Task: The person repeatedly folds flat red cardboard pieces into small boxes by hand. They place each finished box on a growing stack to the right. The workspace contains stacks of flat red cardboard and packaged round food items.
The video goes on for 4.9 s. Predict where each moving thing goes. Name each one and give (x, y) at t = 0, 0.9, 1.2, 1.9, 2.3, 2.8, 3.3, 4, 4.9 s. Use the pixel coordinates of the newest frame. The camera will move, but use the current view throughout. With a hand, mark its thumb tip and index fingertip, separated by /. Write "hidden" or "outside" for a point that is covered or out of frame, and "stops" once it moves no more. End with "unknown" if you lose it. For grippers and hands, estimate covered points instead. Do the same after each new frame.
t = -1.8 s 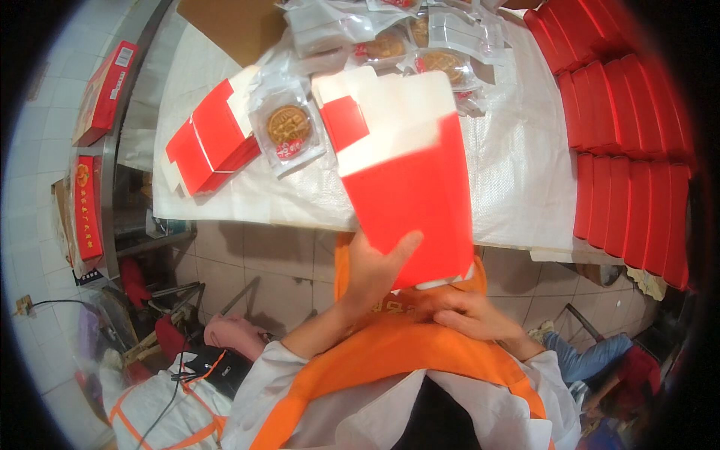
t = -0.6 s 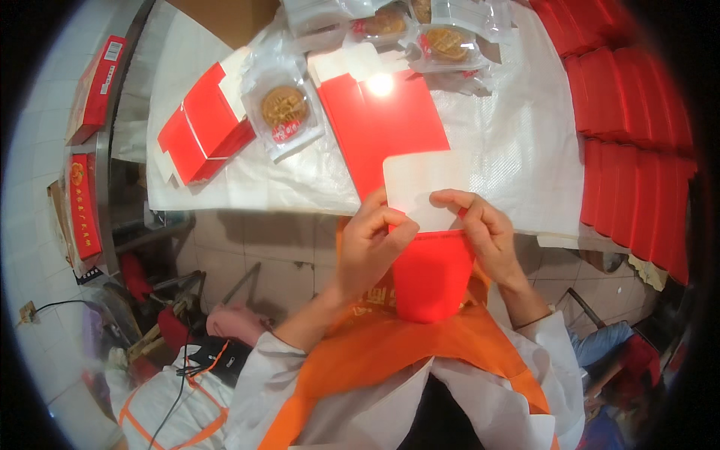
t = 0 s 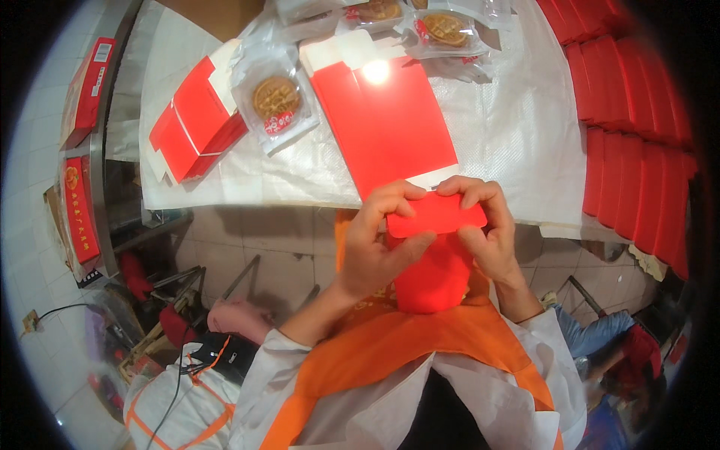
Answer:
red cardboard box: (434, 250) (425, 247) (379, 177) (368, 137) (363, 140) (396, 154) (434, 255) (423, 254) (433, 254)
wrapped mooncake: (443, 29) (443, 29) (447, 32) (497, 78) (475, 93) hidden hidden hidden hidden
left hand: (419, 229)/(412, 210) (424, 241)/(405, 207) (313, 159)/(284, 123) (295, 155)/(282, 139) (292, 162)/(283, 146) (323, 168)/(313, 147) (424, 244)/(415, 201) (405, 238)/(402, 220) (415, 232)/(420, 224)
right hand: (457, 224)/(465, 204) (456, 214)/(442, 203) (450, 56)/(432, 18) (521, 72)/(515, 54) (495, 133)/(490, 107) (459, 173)/(472, 133) (463, 242)/(458, 228) (449, 236)/(462, 213) (460, 241)/(464, 225)

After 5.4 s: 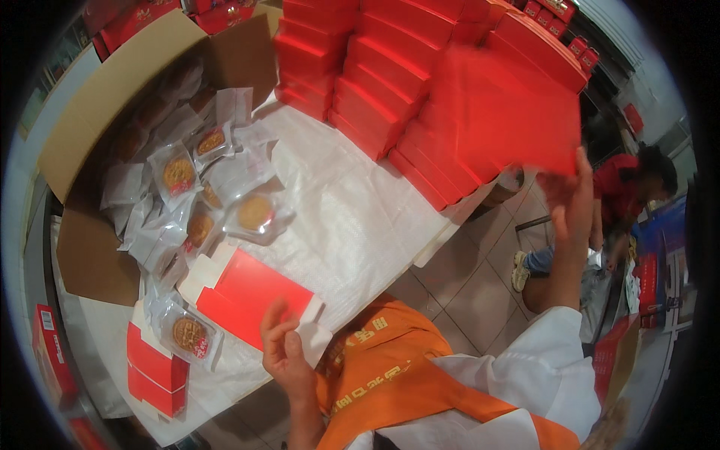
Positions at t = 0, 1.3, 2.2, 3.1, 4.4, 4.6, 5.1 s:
red cardboard box: (254, 297) (254, 313) (304, 302) (328, 336) (342, 361) (344, 358) (297, 358)
left hand: (292, 331)/(296, 324) (237, 338)/(234, 324) (280, 334)/(282, 318) (350, 354)/(300, 337) (300, 351)/(301, 343) (307, 350)/(302, 344) (279, 359)/(252, 347)
right hand: (573, 151)/(559, 144) (330, 320)/(314, 313) (356, 304)/(332, 304) (332, 313)/(310, 286) (328, 313)/(321, 315) (330, 310)/(327, 316) (278, 259)/(263, 241)

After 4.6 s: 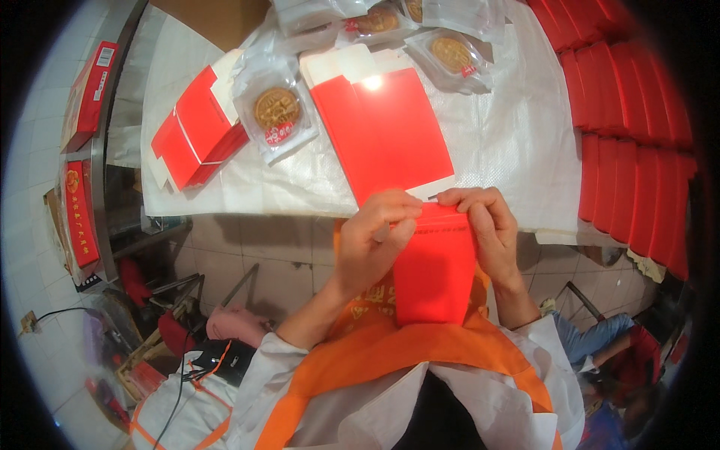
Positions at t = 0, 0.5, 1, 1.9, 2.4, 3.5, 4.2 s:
red cardboard box: (434, 263) (398, 227) (318, 142) (376, 155) (460, 205) (438, 263) (438, 268)
wrapped mooncake: (451, 54) (451, 54) (478, 66) hidden hidden hidden hidden
left hand: (409, 225)/(411, 215) (382, 213)/(360, 176) (249, 175)/(249, 163) (294, 170)/(298, 154) (407, 247)/(379, 206) (417, 225)/(416, 207) (415, 231)/(419, 219)
right hand: (469, 208)/(461, 211) (452, 113)/(452, 85) (489, 62)/(481, 53) (490, 175)/(469, 132) (511, 179)/(517, 138) (468, 218)/(471, 203) (468, 237)/(462, 229)

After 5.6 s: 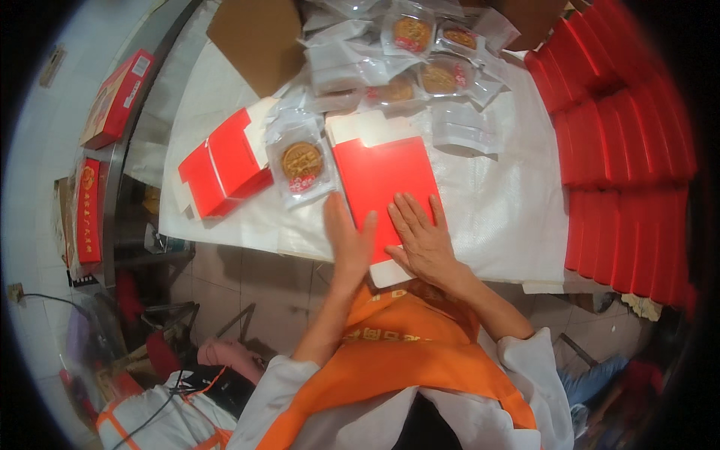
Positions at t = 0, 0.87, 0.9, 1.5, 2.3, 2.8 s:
red cardboard box: (386, 191) (399, 178) (398, 178) (403, 181) (430, 209) (421, 215)
left hand: (371, 215)/(334, 192) (383, 207)/(360, 186) (383, 208)/(359, 186) (370, 191)/(364, 180) (401, 217)/(401, 201) (432, 237)/(420, 225)
right hand: (392, 247)/(397, 208) (399, 253)/(395, 214) (399, 252)/(395, 214) (403, 254)/(395, 225) (485, 253)/(461, 232) (433, 290)/(417, 289)

